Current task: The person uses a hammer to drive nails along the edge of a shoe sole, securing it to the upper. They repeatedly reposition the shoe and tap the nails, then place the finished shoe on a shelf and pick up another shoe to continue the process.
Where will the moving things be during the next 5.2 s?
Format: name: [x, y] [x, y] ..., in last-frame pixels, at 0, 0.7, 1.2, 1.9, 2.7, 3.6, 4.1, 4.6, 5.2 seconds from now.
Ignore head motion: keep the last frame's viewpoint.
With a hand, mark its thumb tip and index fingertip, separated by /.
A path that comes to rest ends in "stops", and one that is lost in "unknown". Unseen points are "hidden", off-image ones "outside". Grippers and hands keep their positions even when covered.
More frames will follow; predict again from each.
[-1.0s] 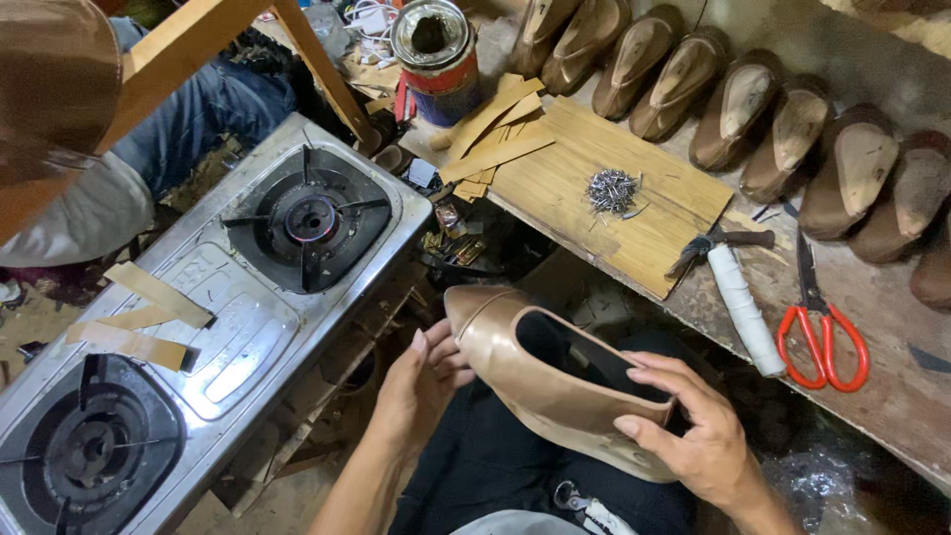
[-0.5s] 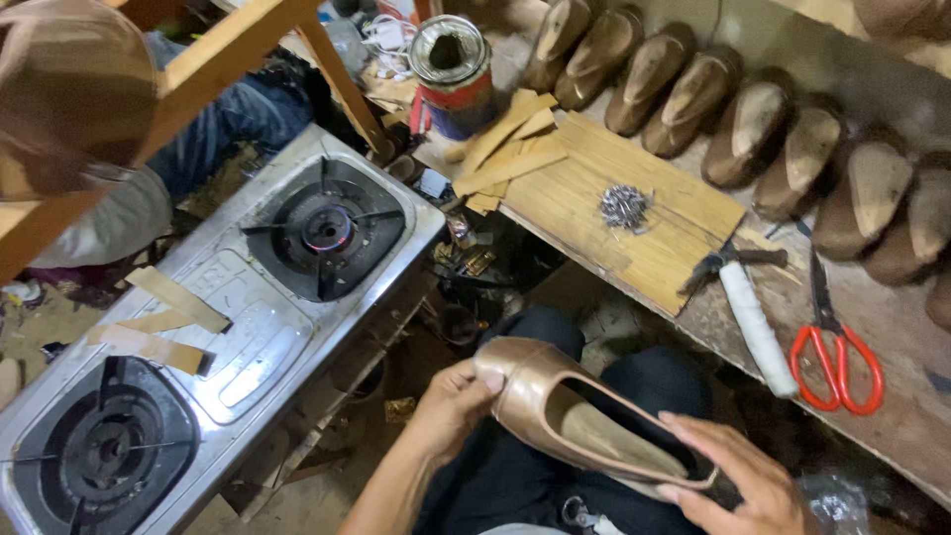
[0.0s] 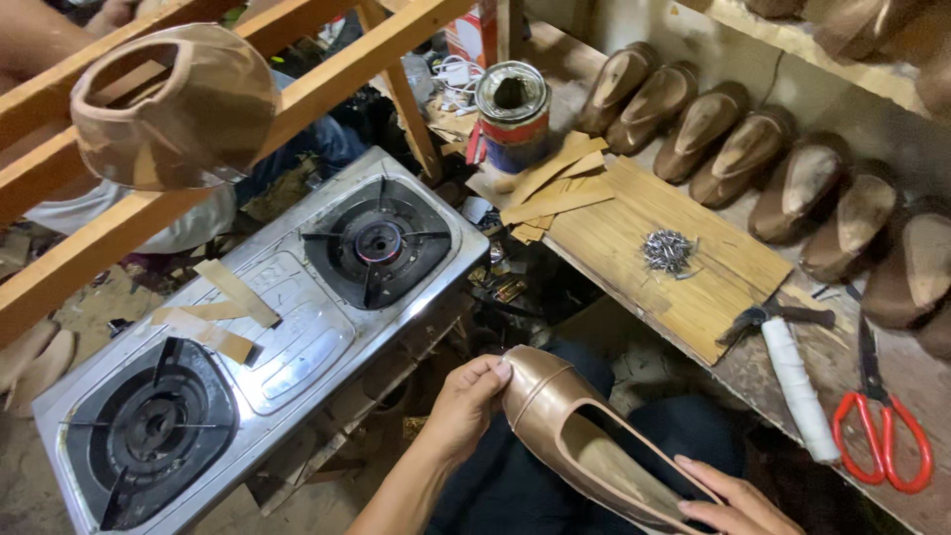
brown leather shoe on a wooden last: [597, 449] [618, 490] [617, 502] [614, 506] [607, 503] [629, 515] [618, 519] [612, 523] [650, 491]
left hand: [504, 364]/[519, 371] [530, 437]/[532, 438] [532, 433]/[528, 443] [530, 443]/[525, 442] [519, 435]/[516, 439] [513, 456]/[509, 451] [504, 451]/[503, 450] [502, 443]/[504, 446] [543, 466]/[546, 470]
right hand: [700, 527]/[681, 502] outside/[702, 515] outside outside outside outside outside outside [580, 534]/[600, 501]

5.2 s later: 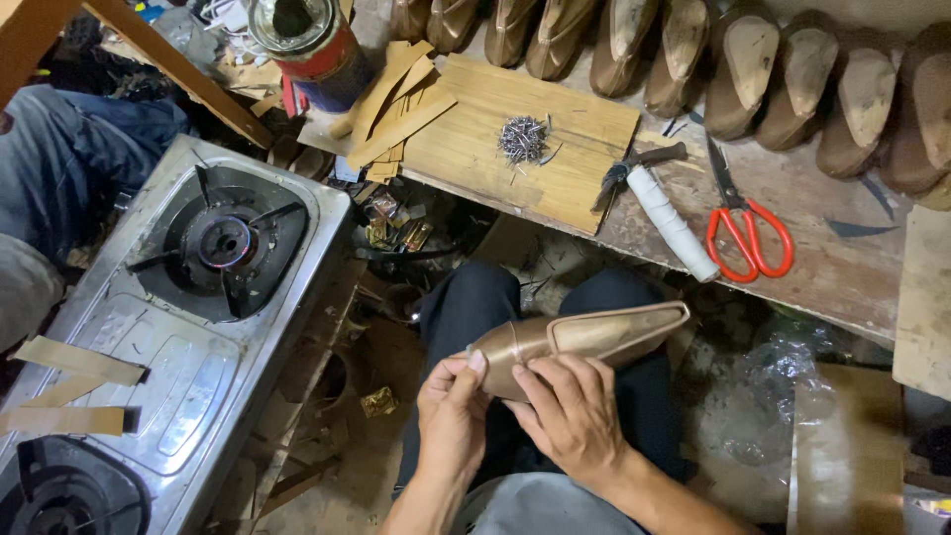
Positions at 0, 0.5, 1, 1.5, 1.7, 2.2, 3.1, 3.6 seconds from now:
brown leather shoe on a wooden last: [568, 342] [532, 419] [524, 444] [513, 420] [518, 420] [544, 445] [614, 499] [559, 448]
pliers with white-wrapped handles: [597, 465] [597, 465] [597, 465] [595, 484] [613, 490] [627, 448] [688, 509] [605, 435]
left hand: [473, 364]/[477, 367] [509, 417]/[506, 369] [527, 415]/[534, 383] [503, 359]/[509, 344] [501, 359]/[507, 342] [550, 411]/[543, 379] [631, 509]/[631, 463] [557, 416]/[573, 374]
right hand: [519, 406]/[522, 369] [539, 416]/[546, 373] [531, 428]/[534, 400] [594, 510]/[602, 457] [620, 510]/[621, 465] [652, 488]/[638, 462] outside [604, 456]/[605, 431]

